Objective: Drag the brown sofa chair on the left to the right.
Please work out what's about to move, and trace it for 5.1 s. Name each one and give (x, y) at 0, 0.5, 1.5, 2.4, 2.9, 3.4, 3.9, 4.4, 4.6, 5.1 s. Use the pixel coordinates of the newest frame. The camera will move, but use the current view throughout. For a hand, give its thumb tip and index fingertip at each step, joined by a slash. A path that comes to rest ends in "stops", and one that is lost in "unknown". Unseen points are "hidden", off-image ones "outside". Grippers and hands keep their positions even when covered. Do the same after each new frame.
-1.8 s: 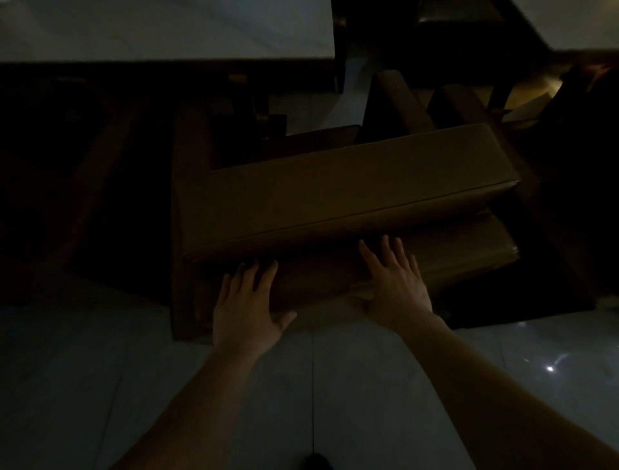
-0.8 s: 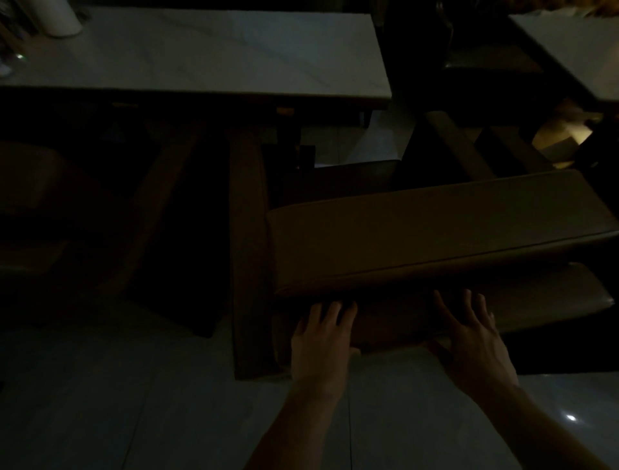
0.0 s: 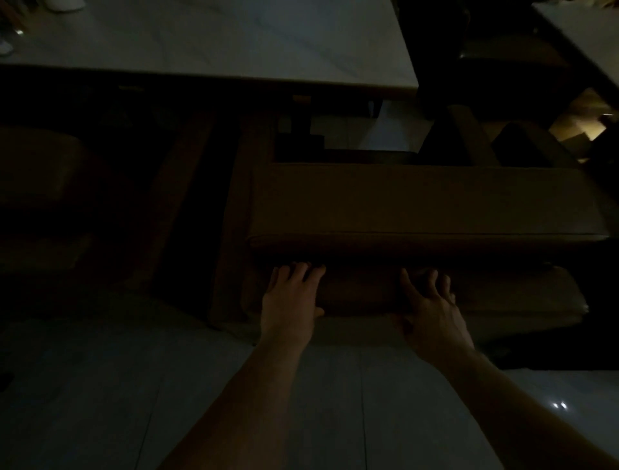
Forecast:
brown leather sofa chair: (411, 223) (374, 232) stops
brown leather sofa chair: (561, 160) (561, 160) (561, 160) outside outside outside outside outside stops
left hand: (324, 304)/(322, 260) (481, 374)/(447, 279) outside outside outside outside outside outside outside outside
right hand: (390, 311)/(407, 264) (539, 386)/(558, 300) outside outside outside outside outside outside outside outside

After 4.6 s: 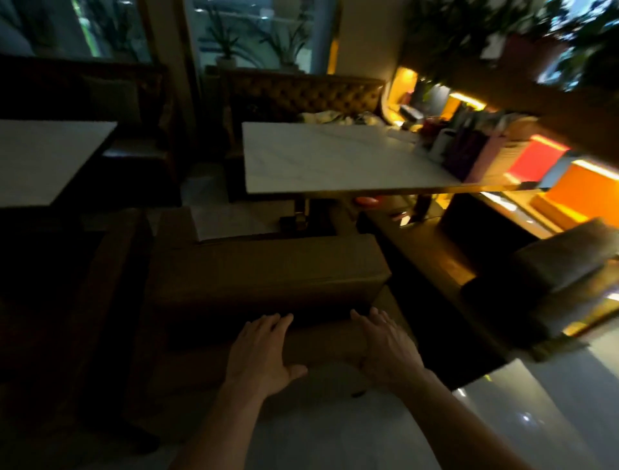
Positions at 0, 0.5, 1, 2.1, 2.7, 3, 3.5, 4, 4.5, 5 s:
brown leather sofa chair: (513, 276) (513, 276) (513, 276) (538, 273) (542, 285) (540, 293) (516, 266) (513, 260) (518, 264) (513, 259)
left hand: (310, 363)/(294, 306) (554, 372)/(519, 303) outside (606, 315)/(580, 288) (595, 343)/(575, 312) (588, 350)/(570, 318) (550, 313)/(536, 285) (544, 305)/(531, 278) (550, 314)/(537, 286) (544, 310)/(532, 282)
right hand: (346, 358)/(354, 303) (588, 357)/(598, 302) outside outside/(612, 273) outside outside/(618, 311) (591, 304)/(585, 277) (585, 297)/(579, 271) (593, 308)/(585, 279) (589, 304)/(581, 277)

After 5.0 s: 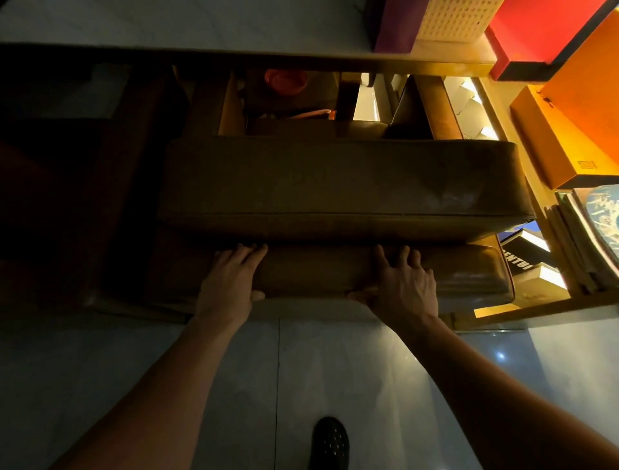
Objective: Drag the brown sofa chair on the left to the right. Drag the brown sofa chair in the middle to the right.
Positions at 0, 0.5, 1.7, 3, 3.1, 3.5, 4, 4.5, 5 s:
brown leather sofa chair: (63, 194) (63, 194) (63, 194) outside outside outside outside outside outside
brown leather sofa chair: (339, 194) (341, 197) (381, 206) stops
left hand: (264, 290)/(263, 240) (265, 293)/(263, 242) outside outside outside outside outside outside outside
right hand: (348, 293)/(380, 242) (346, 296)/(379, 243) outside outside outside outside outside outside outside

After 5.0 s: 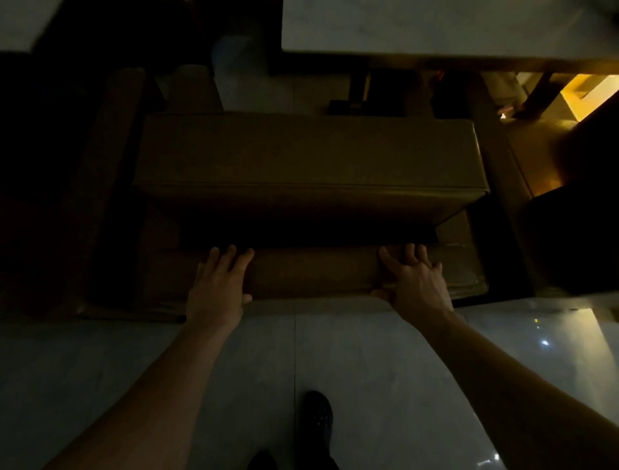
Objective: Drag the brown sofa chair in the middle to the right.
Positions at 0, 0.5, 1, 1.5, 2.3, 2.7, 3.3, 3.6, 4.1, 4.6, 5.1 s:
brown leather sofa chair: (58, 204) (58, 204) (58, 204) (58, 204) (58, 204) (58, 204) (88, 214) (82, 203) (92, 193) (113, 200) (108, 206)
brown leather sofa chair: (309, 189) (304, 190) (288, 193) (309, 196) (191, 191) stops
left hand: (249, 292)/(247, 245) (235, 295)/(238, 249) (229, 295)/(232, 250) (239, 295)/(230, 248) outside outside outside outside outside outside outside
right hand: (372, 289)/(384, 244) (364, 292)/(379, 251) (358, 292)/(369, 249) (356, 296)/(372, 252) outside outside outside outside outside outside outside

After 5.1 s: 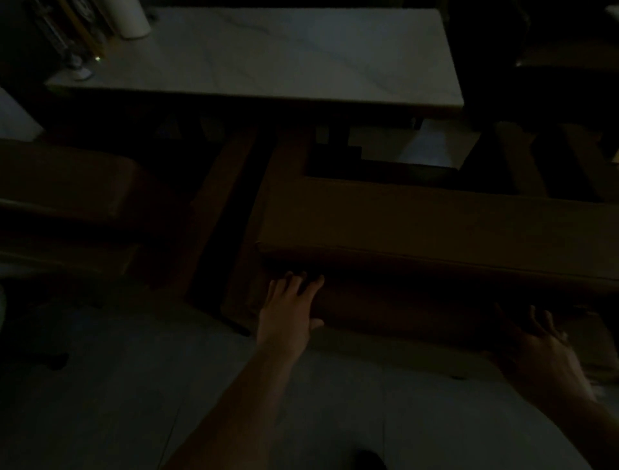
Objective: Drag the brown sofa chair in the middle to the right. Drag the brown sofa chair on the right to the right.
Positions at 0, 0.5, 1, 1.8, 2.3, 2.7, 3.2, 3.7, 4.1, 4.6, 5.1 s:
brown leather sofa chair: (426, 247) (418, 241) (435, 246) (409, 245) (370, 249) stops
brown leather sofa chair: (585, 170) (585, 170) (585, 170) (585, 170) (585, 170) (585, 170) (585, 170) (585, 170) outside outside outside
left hand: (323, 315)/(321, 271) (347, 328)/(339, 273) (344, 324)/(340, 277) (338, 320)/(334, 272) (501, 392)/(471, 320) outside outside outside outside outside outside
right hand: (485, 350)/(499, 299) (393, 335)/(412, 280) (389, 328)/(406, 285) (398, 338)/(407, 288) outside outside outside outside outside outside outside

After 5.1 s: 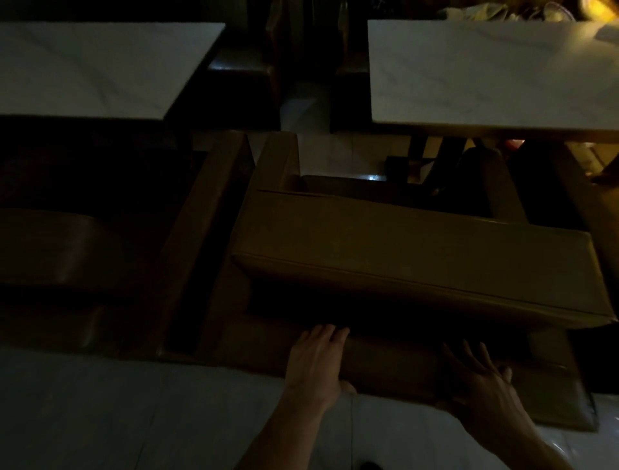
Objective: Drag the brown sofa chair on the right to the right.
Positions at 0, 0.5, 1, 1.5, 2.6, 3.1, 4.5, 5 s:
brown leather sofa chair: (411, 281) (410, 278) (408, 267) (408, 272) (354, 261) stops
brown leather sofa chair: (592, 204) (592, 204) (592, 204) (592, 204) (592, 204) (592, 204) (592, 204) outside
left hand: (355, 381)/(347, 321) (356, 375)/(348, 310) (362, 366)/(351, 305) (363, 378)/(353, 314) (381, 383)/(367, 318) (615, 445)/(567, 346) outside outside
right hand: (430, 398)/(445, 337) (429, 387)/(442, 327) (434, 378)/(444, 320) (436, 387)/(450, 329) (461, 399)/(463, 342) outside outside outside

